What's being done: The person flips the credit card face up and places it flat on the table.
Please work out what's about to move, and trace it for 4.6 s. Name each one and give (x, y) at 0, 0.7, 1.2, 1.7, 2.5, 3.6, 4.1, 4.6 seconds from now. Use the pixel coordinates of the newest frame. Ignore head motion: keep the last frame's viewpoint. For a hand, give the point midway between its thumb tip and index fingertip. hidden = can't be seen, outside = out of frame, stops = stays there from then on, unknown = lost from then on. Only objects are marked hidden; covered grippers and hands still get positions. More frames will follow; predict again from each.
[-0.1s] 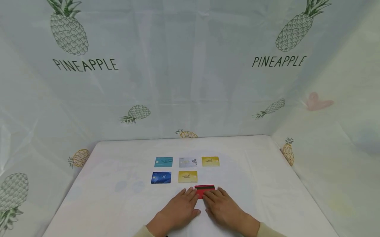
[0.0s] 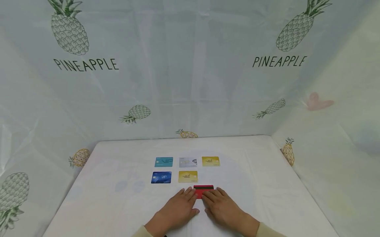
left hand: (200, 209) (194, 204) (194, 196) (194, 197) (194, 195) (201, 194) stops
right hand: (205, 207) (206, 197) (205, 196) (205, 196) (204, 196) (202, 196) (202, 196) (205, 193)

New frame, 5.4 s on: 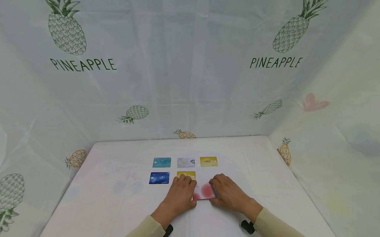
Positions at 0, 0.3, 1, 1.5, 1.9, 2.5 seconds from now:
red and white credit card: (204, 191) (204, 191) (206, 189) (207, 188) (210, 183) hidden
left hand: (197, 195) (198, 195) (200, 199) (209, 210) (213, 203) unknown
right hand: (212, 194) (214, 194) (215, 192) (214, 202) (217, 197) unknown

